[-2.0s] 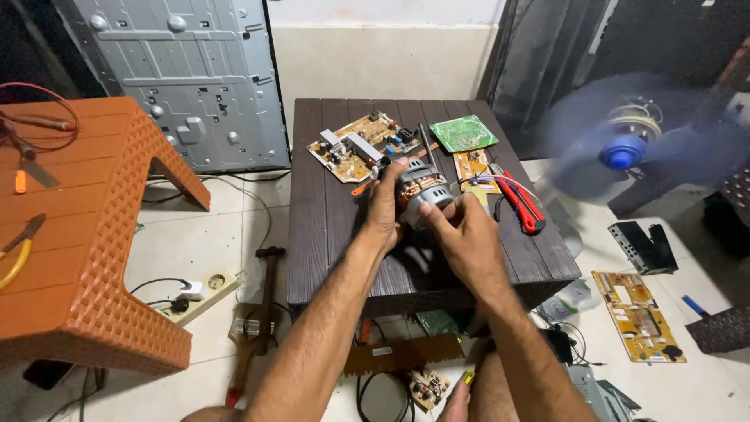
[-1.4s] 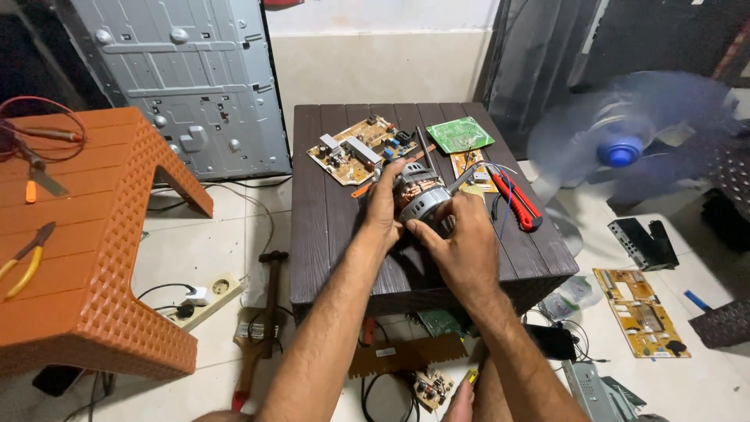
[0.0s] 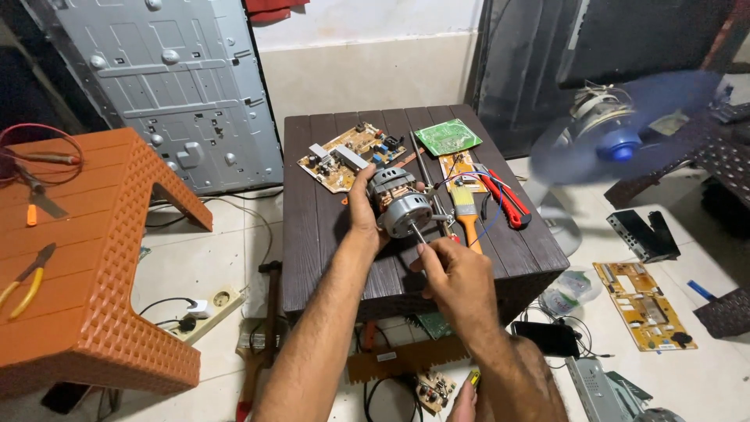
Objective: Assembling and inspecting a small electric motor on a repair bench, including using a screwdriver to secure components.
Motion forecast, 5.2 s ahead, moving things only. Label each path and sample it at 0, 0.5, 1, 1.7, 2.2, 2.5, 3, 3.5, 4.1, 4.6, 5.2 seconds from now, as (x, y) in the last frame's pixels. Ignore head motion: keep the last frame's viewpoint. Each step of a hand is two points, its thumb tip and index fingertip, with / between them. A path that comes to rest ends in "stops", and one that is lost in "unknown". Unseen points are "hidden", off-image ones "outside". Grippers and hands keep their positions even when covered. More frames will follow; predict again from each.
silver motor end cover with rotor shaft: (408, 216) (407, 218) (411, 215) (422, 219) (419, 227) (419, 231) (420, 233) (421, 229) (418, 229) (419, 229) (408, 213)
copper-wound motor stator: (398, 196) (398, 198) (402, 196) (415, 200) (412, 210) (413, 214) (414, 216) (414, 210) (411, 211) (412, 212) (403, 191)
silver motor housing with black gearbox: (390, 182) (390, 183) (394, 182) (408, 185) (404, 193) (406, 197) (407, 197) (408, 194) (405, 194) (406, 193) (398, 177)
left hand: (376, 163)/(400, 174) (371, 166)/(401, 176) (380, 165)/(403, 171) (387, 167)/(407, 178) (396, 169)/(406, 175) (399, 172)/(405, 177) (400, 171)/(407, 177) (392, 167)/(410, 179) (386, 166)/(406, 180) stops
right hand: (421, 250)/(415, 263) (429, 228)/(417, 253) (431, 226)/(428, 212) (423, 250)/(439, 224) (417, 247)/(446, 206) (420, 250)/(439, 197) (430, 245)/(437, 205) (428, 240)/(443, 202) (424, 242)/(440, 206) (427, 240)/(441, 205) (411, 215)/(433, 182)

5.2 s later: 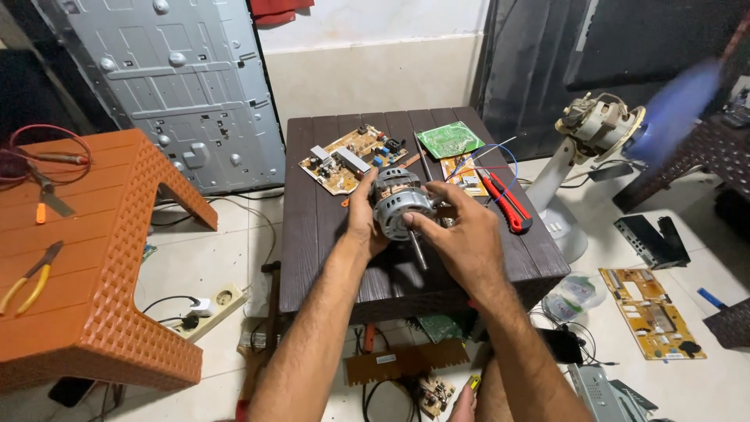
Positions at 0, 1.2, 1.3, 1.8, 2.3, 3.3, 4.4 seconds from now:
silver motor end cover with rotor shaft: (404, 216) (395, 199) (394, 198) (394, 184) (385, 183) (381, 183) (379, 185)
copper-wound motor stator: (400, 193) (393, 225) (392, 224) (388, 208) (387, 203) (382, 204) (376, 208)
silver motor housing with black gearbox: (395, 179) (393, 235) (393, 235) (395, 227) (388, 226) (383, 225) (377, 229)
left hand: (380, 171)/(403, 175) (365, 195)/(371, 224) (367, 190)/(368, 234) (414, 214)/(390, 163) (397, 182)/(395, 185) (388, 178)/(394, 180) (359, 181)/(382, 170)
right hand: (407, 218)/(430, 185) (404, 193)/(424, 210) (398, 185)/(423, 204) (396, 170)/(420, 198) (418, 183)/(414, 160) (416, 210)/(429, 167) (406, 236)/(408, 202)

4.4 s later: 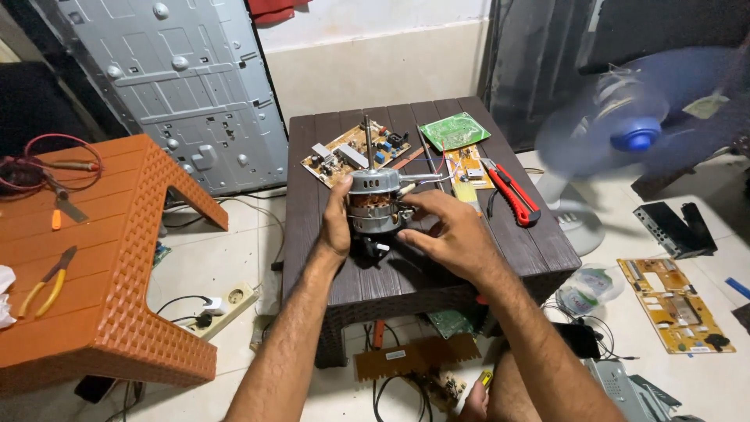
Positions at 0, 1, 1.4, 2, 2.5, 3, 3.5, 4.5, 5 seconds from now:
silver motor end cover with rotor shaft: (375, 182) (355, 192) (354, 193) (354, 203) (338, 197) (368, 184) (445, 138) (400, 205) hidden
copper-wound motor stator: (373, 205) (368, 212) (367, 215) (373, 226) (368, 223) (376, 223) (364, 203) (357, 205) (362, 214)
silver motor housing with black gearbox: (374, 226) (369, 233) (368, 236) (375, 246) (371, 242) (381, 243) (365, 228) (357, 233) (353, 239)
left hand: (354, 178)/(377, 166) (342, 178)/(369, 171) (325, 174)/(365, 171) (333, 179)/(379, 174) (330, 176)/(368, 173) (361, 184)/(378, 173) (342, 173)/(369, 172) (333, 175)/(365, 179) (317, 162)/(367, 164)
right hand: (404, 233)/(405, 198) (397, 232)/(396, 202) (408, 242)/(420, 208) (374, 173)/(381, 181) (354, 181)/(376, 179) (364, 195)/(382, 164) (437, 126)/(451, 132) (397, 218)/(421, 187) (353, 271)/(344, 178)

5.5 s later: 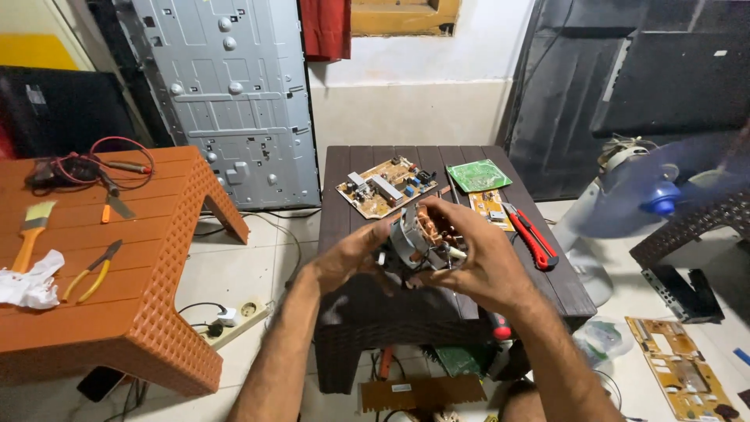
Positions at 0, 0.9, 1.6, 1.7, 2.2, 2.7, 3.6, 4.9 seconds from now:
copper-wound motor stator: (435, 231) (471, 225) (435, 246) (427, 252) (429, 246) (410, 253) (455, 220) (434, 247)
silver motor housing with black gearbox: (404, 241) (388, 243) (382, 233) (380, 233) (372, 234) (373, 236) (405, 247) (412, 262)
left hand: (392, 227)/(419, 220) (383, 268)/(383, 227) (356, 232)/(388, 226) (359, 230)/(399, 223) (343, 224)/(398, 212) (342, 227)/(402, 225) (410, 267)/(401, 230) (430, 292)/(414, 238)
right hand: (425, 282)/(423, 198) (498, 240)/(491, 204) (463, 251)/(457, 238) (446, 249)/(448, 231) (458, 253)/(449, 247) (423, 277)/(442, 228) (462, 239)/(471, 206) (429, 261)/(452, 242)

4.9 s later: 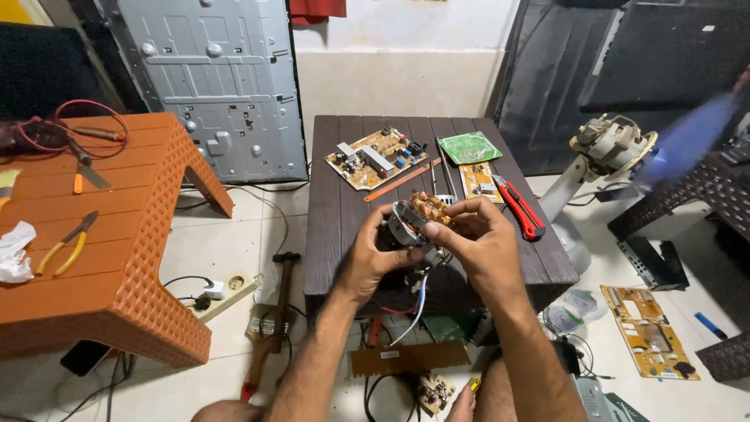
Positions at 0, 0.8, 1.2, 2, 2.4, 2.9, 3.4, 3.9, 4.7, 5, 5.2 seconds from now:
copper-wound motor stator: (427, 212) (417, 213) (408, 205) (402, 205) (414, 213) (420, 217) (415, 222) (413, 222) (399, 211) (404, 208) (404, 206)
silver motor housing with black gearbox: (404, 227) (400, 231) (395, 226) (390, 228) (398, 236) (393, 227) (390, 233) (389, 232) (392, 234) (402, 234) (402, 233)
left hand: (423, 256)/(406, 204) (421, 258)/(406, 208) (415, 251)/(392, 201) (400, 248)/(400, 202) (412, 260)/(406, 206) (418, 263)/(405, 201) (416, 271)/(408, 204) (416, 268)/(412, 198) (391, 245)/(403, 205) (395, 221)/(407, 206) (391, 216)/(405, 216)
right hand: (422, 226)/(444, 208) (425, 233)/(432, 205) (422, 243)/(443, 221) (443, 248)/(438, 234) (412, 244)/(425, 179) (410, 244)/(411, 214) (410, 249)/(411, 221) (406, 247)/(406, 213) (382, 285)/(414, 191) (391, 269)/(418, 181) (399, 272)/(421, 184)

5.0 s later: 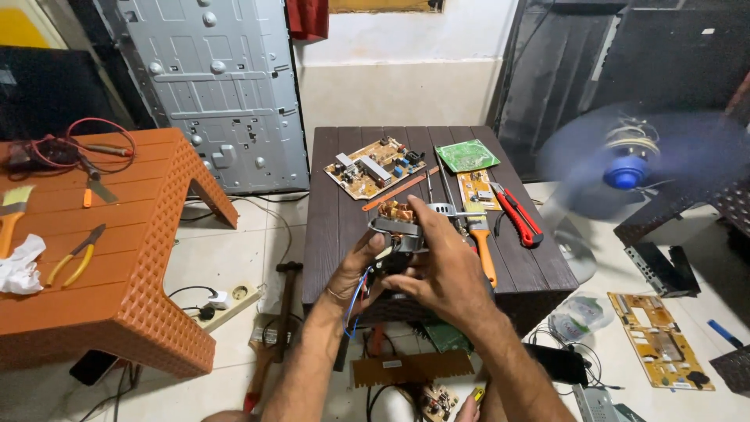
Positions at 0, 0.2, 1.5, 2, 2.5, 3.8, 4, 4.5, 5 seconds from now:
copper-wound motor stator: (397, 219) (398, 218) (465, 179) (418, 200) (406, 222) (384, 237) (385, 235) (381, 235) (376, 234)
silver motor housing with black gearbox: (396, 245) (397, 245) (435, 200) (393, 213) (382, 221) (365, 234) (365, 232) (360, 232) (356, 236)
left hand: (389, 233)/(402, 217) (386, 227)/(401, 227) (404, 247)/(409, 207) (384, 224)/(376, 209) (364, 216)/(377, 220) (363, 225)/(392, 218) (361, 217)/(389, 217) (357, 216)/(386, 218) (351, 214)/(380, 217)
right hand: (385, 281)/(410, 193) (395, 283)/(413, 195) (415, 226)/(483, 168) (384, 253)/(436, 195) (399, 245)/(411, 214) (433, 277)/(452, 243) (470, 261)/(491, 233) (413, 236)/(451, 207) (430, 240)/(426, 194)

